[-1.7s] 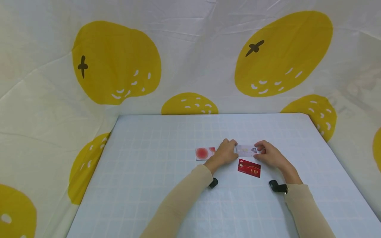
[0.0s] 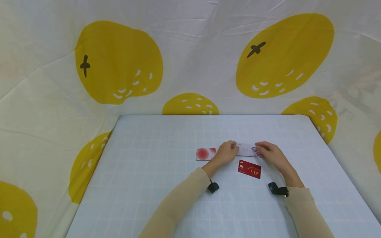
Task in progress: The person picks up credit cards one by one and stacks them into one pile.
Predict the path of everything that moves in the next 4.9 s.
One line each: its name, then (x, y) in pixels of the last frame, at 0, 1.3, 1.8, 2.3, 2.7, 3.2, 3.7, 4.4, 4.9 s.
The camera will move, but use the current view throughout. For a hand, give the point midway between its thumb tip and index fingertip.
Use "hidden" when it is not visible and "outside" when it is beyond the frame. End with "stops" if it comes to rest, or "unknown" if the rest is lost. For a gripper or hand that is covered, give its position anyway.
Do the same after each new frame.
pale lavender credit card: (248, 150) (220, 147) (208, 149) (207, 151) (206, 153) stops
left hand: (238, 145) (210, 144) (198, 145) (196, 147) stops
right hand: (257, 146) (231, 143) (218, 144) (217, 146) (215, 148) stops

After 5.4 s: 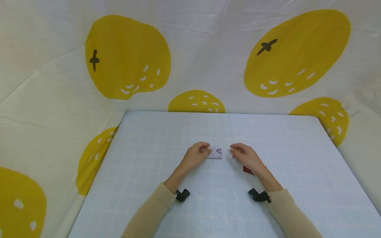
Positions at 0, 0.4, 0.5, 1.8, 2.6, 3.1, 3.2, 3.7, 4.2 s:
left hand: (210, 149) (227, 152) (231, 153) (250, 166) (249, 167) (249, 167) (249, 166) stops
right hand: (231, 149) (244, 151) (247, 152) (265, 171) (265, 173) (266, 172) (266, 171) (267, 168) (268, 164)

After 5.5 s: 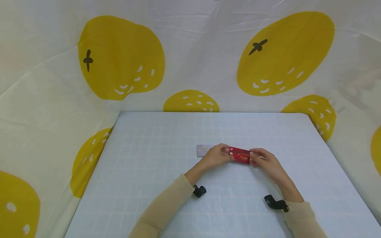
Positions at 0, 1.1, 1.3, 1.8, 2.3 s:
dark red VIP card: (239, 155) (212, 147) (209, 147) (206, 148) (207, 150)
left hand: (232, 154) (202, 143) (200, 143) (197, 145) (198, 146)
right hand: (251, 154) (222, 143) (220, 144) (216, 145) (216, 146)

